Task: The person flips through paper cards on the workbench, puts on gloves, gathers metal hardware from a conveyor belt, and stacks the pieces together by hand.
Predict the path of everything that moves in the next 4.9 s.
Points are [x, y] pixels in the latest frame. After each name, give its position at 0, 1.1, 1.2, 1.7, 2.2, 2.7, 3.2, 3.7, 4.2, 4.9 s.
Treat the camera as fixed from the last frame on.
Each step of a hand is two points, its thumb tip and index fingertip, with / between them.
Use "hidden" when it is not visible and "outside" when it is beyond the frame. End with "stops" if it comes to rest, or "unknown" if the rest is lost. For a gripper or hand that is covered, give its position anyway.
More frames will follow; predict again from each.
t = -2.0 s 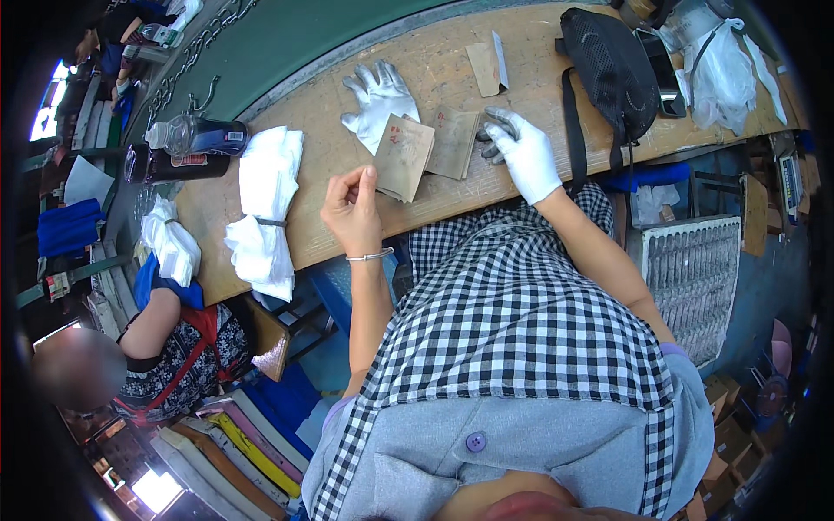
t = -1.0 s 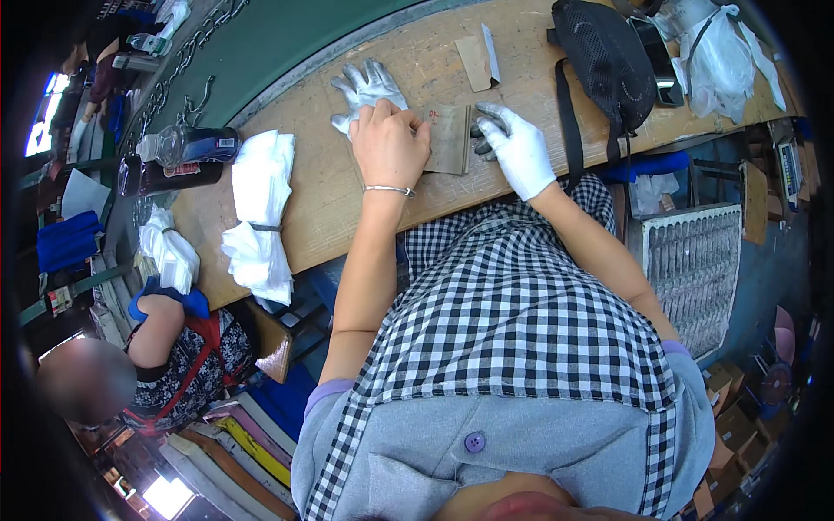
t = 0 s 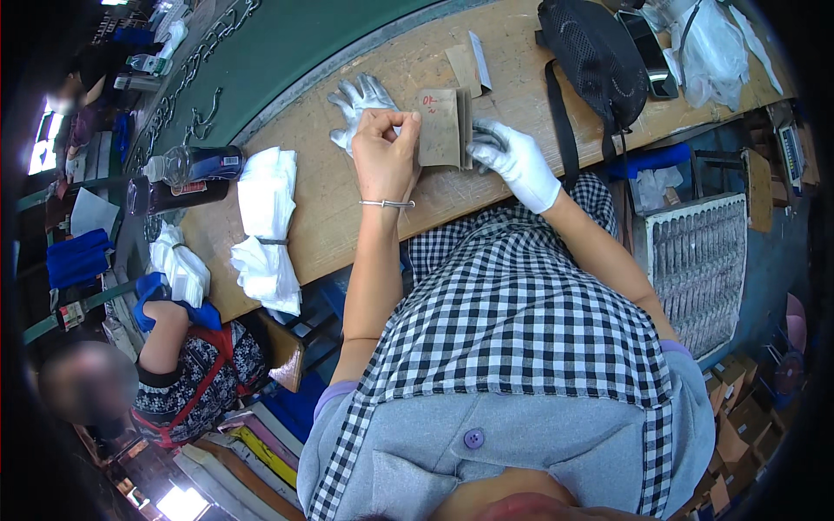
stack of brown paper cards: [443, 128] [478, 125] [478, 124] [537, 97] [500, 115] [486, 120] [487, 121] [498, 120] [547, 93] [505, 117]
left hand: [418, 118]/[410, 121] [471, 147]/[458, 125] [470, 149]/[457, 127] [463, 169]/[451, 135] [495, 145]/[489, 140] [480, 148]/[478, 147] [478, 152]/[476, 145] [458, 148]/[464, 154] [484, 169]/[466, 185] [498, 135]/[488, 133]
right hand: [471, 146]/[469, 126] [507, 139]/[502, 125] [509, 138]/[502, 125] [554, 114]/[555, 98] [527, 129]/[526, 118] [527, 129]/[514, 128] [526, 131]/[514, 127] [528, 137]/[526, 130] [567, 114]/[566, 107] [526, 134]/[520, 134]

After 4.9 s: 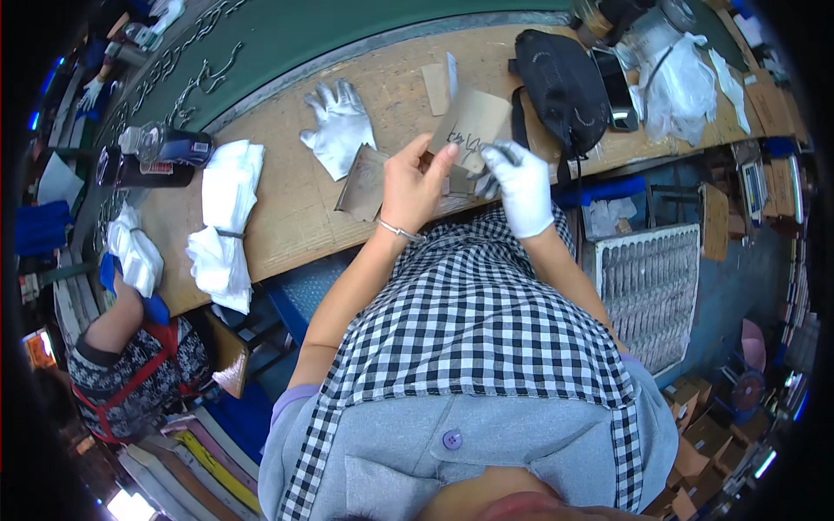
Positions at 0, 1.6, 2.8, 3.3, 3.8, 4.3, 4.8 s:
thick stack of folded paper cards: [362, 182] [362, 182] [362, 182] [377, 172] [354, 171] [384, 159] [375, 165]
stack of brown paper cards: [470, 129] [468, 130] [470, 143] [453, 188] stops
left hand: [459, 149]/[451, 147] [448, 164]/[440, 137] [443, 166]/[433, 133] [402, 172]/[383, 149] [352, 182]/[352, 168] [397, 174]/[393, 152] [386, 174]/[395, 165]
right hand: [486, 151]/[480, 152] [489, 151]/[502, 126] [474, 179]/[485, 156] [497, 175]/[506, 139] [429, 179]/[427, 143] [393, 191]/[407, 139] [435, 154]/[433, 153]

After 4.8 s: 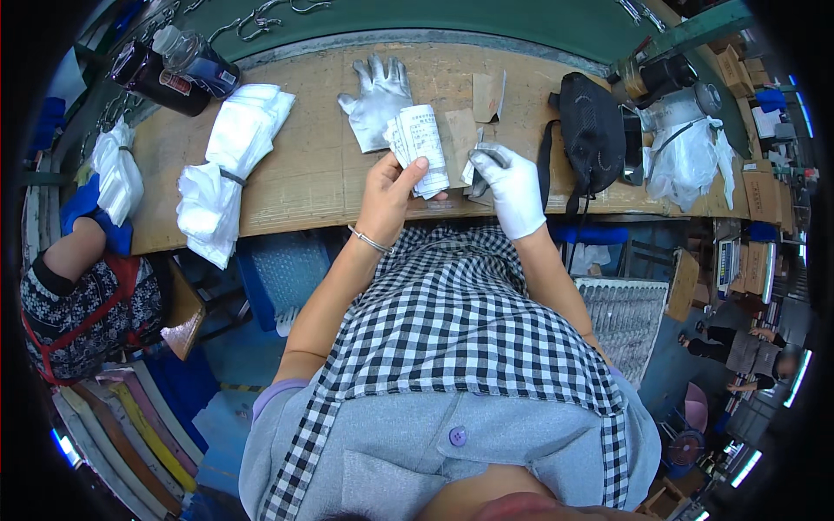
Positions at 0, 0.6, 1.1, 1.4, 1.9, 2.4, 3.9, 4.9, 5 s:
thick stack of folded paper cards: [420, 147] [416, 145] [424, 146] [416, 146] [383, 144] [391, 138] stops
brown paper card: [459, 141] [468, 140] [473, 142] [467, 141] [479, 95] [470, 98] stops
left hand: [424, 160]/[432, 154] [422, 157]/[430, 153] [433, 161]/[437, 153] [427, 161]/[430, 151] [400, 158]/[403, 147] [410, 159]/[405, 148] [386, 156]/[401, 142] [393, 154]/[405, 141] [393, 154]/[405, 141]
right hand: [475, 156]/[469, 154] [496, 152]/[488, 151] [505, 157]/[492, 156] [495, 154]/[487, 156] [501, 104]/[506, 109] [416, 178]/[425, 136] [481, 144]/[476, 141] stops

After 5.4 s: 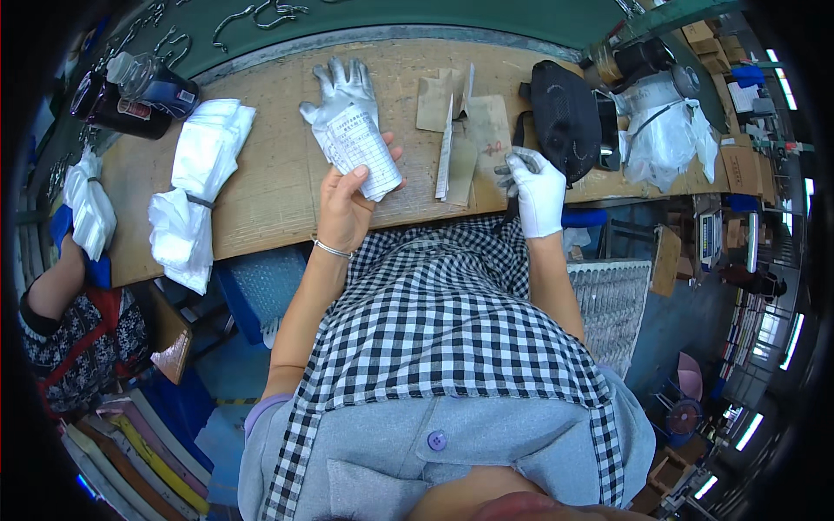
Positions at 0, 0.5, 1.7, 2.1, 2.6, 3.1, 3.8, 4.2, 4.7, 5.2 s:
thick stack of folded paper cards: [361, 150] [377, 153] [387, 154] [378, 156] [386, 157] [406, 157] [409, 154] [395, 153] [388, 155] [379, 157]
brown paper card with red writing: [489, 130] [466, 156] hidden hidden hidden hidden hidden hidden hidden hidden
brown paper card with red writing: hidden hidden [432, 130] [434, 128] [454, 136] [486, 142] hidden hidden hidden hidden
left hand: [368, 165]/[374, 134] [385, 167]/[390, 155] [393, 168]/[398, 155] [376, 168]/[384, 153] [381, 169]/[388, 157] [400, 167]/[406, 157] [415, 169]/[418, 161] [400, 166]/[406, 158] [385, 166]/[396, 154] [373, 170]/[384, 153]
right hand: [511, 156]/[509, 153] [490, 182]/[496, 177] [462, 153]/[457, 147] [467, 150]/[465, 145] [492, 159]/[497, 151] [510, 166]/[512, 161] [422, 190]/[440, 144] [465, 159]/[458, 154] [469, 155]/[465, 156] [465, 163]/[465, 157]

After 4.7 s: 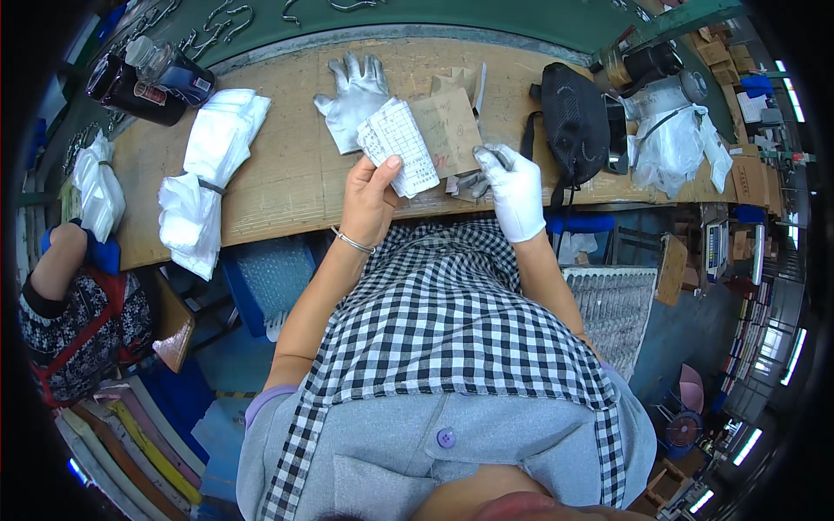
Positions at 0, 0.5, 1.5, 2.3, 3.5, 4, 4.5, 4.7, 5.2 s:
thick stack of folded paper cards: [399, 147] [390, 149] [399, 135] [463, 89] [480, 99] [480, 99] [480, 99] [480, 99] [497, 123]
stack of brown paper cards: [464, 186] [464, 186] [464, 186] [468, 163] [581, 243] hidden hidden hidden hidden
left hand: [396, 159]/[406, 148] [383, 163]/[395, 147] [403, 143]/[404, 138] [461, 101]/[441, 77] [450, 172]/[451, 167] [408, 197]/[414, 187] [415, 215]/[422, 206] [391, 228]/[398, 216] [357, 242]/[362, 231]
right hand: [478, 152]/[474, 153] [474, 159]/[474, 154] [479, 152]/[483, 136] [491, 164]/[503, 155] [589, 249]/[587, 251] [570, 248]/[570, 250] [618, 197]/[622, 183] [524, 159]/[537, 133] [504, 124]/[514, 112]

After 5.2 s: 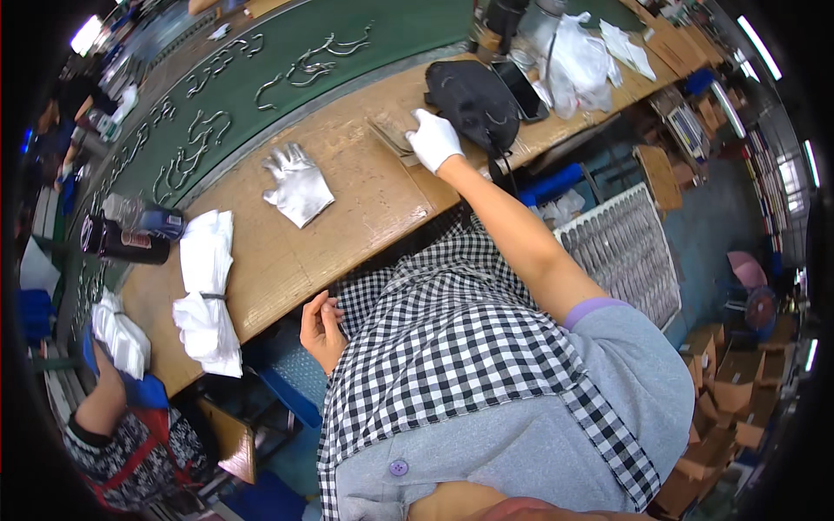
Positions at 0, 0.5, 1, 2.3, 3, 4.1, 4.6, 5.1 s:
white and grey work glove: [298, 186] [298, 186] [298, 186] [259, 194] [215, 191] [237, 129] [255, 120] [228, 229]
thick stack of folded paper cards: [395, 137] [628, 211] [593, 252] hidden hidden hidden [613, 256] hidden
left hand: [327, 304]/[328, 292] [327, 276]/[327, 266] [310, 258]/[313, 247] [287, 226]/[296, 214] [243, 178]/[240, 157] [260, 90]/[276, 93] [278, 83]/[264, 69] [239, 194]/[247, 196]
right hand: [411, 132]/[416, 116] [620, 219]/[628, 216] [596, 260]/[606, 258] [312, 215]/[296, 191] [235, 211]/[228, 201] [253, 163]/[259, 155] [270, 196]/[270, 186] [364, 27]/[368, 3]

